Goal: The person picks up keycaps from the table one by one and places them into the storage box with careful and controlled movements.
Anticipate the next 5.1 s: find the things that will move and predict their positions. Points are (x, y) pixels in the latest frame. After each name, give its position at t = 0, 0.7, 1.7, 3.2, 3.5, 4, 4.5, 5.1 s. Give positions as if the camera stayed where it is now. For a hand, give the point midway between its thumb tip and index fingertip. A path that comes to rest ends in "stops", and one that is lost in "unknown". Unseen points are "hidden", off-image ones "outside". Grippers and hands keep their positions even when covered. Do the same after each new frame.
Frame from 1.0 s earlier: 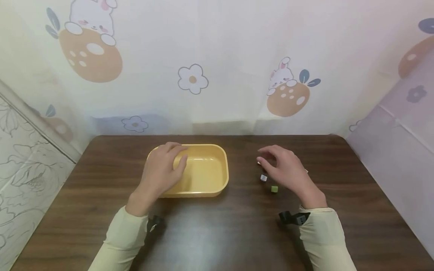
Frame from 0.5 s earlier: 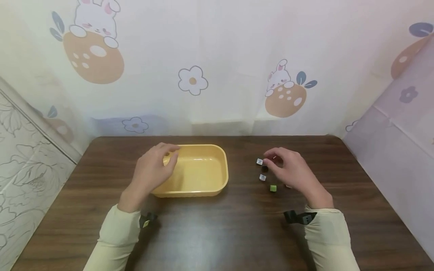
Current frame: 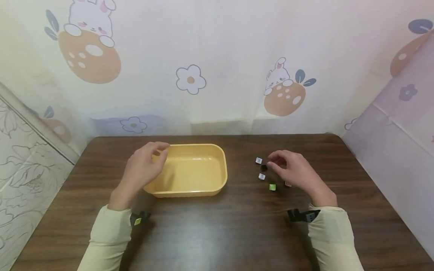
white keycap: (262, 177) (262, 177) (262, 177) (264, 174) (263, 174) (263, 174) (263, 172) (253, 166)
left hand: (173, 150) (153, 157) (155, 161) stops
right hand: (276, 163) (277, 166) (268, 179) (270, 178) (269, 177) (269, 177) (269, 176) (258, 169)

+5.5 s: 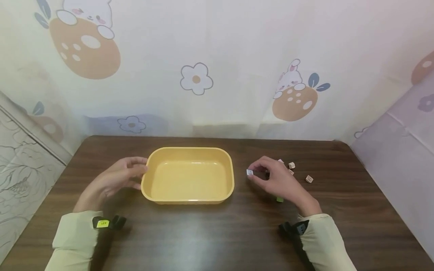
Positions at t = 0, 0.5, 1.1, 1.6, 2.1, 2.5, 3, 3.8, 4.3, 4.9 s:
white keycap: (250, 172) (240, 170) (231, 168) (223, 167) (214, 169) (209, 171) (203, 184) (204, 194) stops
right hand: (255, 175) (246, 173) (236, 171) (228, 169) (219, 171) (215, 174) (213, 174) (222, 168) (237, 167) (256, 170)

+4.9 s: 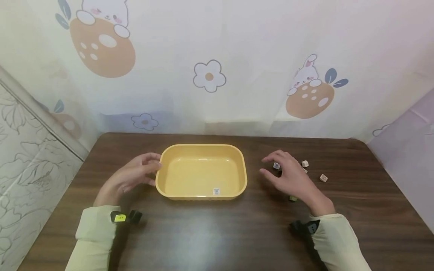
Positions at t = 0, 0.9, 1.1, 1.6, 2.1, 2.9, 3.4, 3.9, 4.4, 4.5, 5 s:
right hand: (269, 168) (288, 174) (289, 175) (288, 175) (288, 175) (288, 176) (289, 176) (289, 175) (287, 173) (284, 173) (282, 171)

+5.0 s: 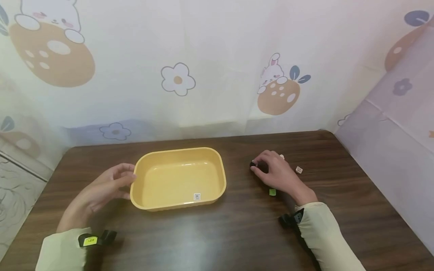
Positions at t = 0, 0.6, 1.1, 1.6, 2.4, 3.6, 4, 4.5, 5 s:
black keycap: (253, 164) (250, 163) (244, 159) (239, 158) (229, 157) (216, 158) (210, 159) (203, 160) (200, 162)
right hand: (259, 168) (257, 166) (250, 161) (246, 161) (235, 160) (223, 160) (216, 162) (210, 165) (207, 166)

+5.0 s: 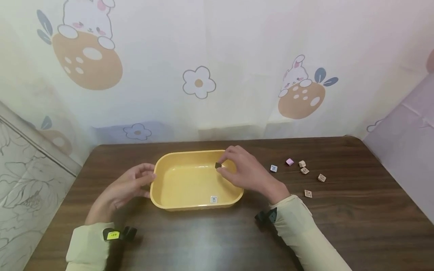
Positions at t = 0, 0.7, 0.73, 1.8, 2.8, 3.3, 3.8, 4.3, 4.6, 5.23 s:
black keycap: (218, 166) (216, 168) (216, 168) (213, 177) stops
right hand: (225, 170) (223, 171) (222, 171) (217, 172) (228, 168) (238, 166) (252, 163) (264, 164) (269, 167) (277, 170)

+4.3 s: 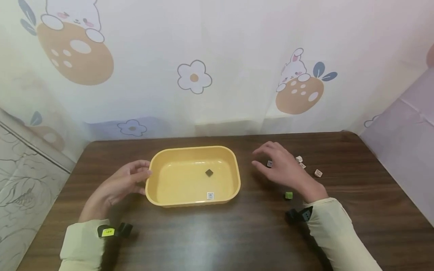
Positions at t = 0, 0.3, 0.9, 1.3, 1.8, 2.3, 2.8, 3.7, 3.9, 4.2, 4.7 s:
right hand: (260, 160) (266, 163) (274, 166) (277, 166) (278, 167) (278, 166) (278, 168) (278, 168) (278, 168) (278, 167) (273, 165)

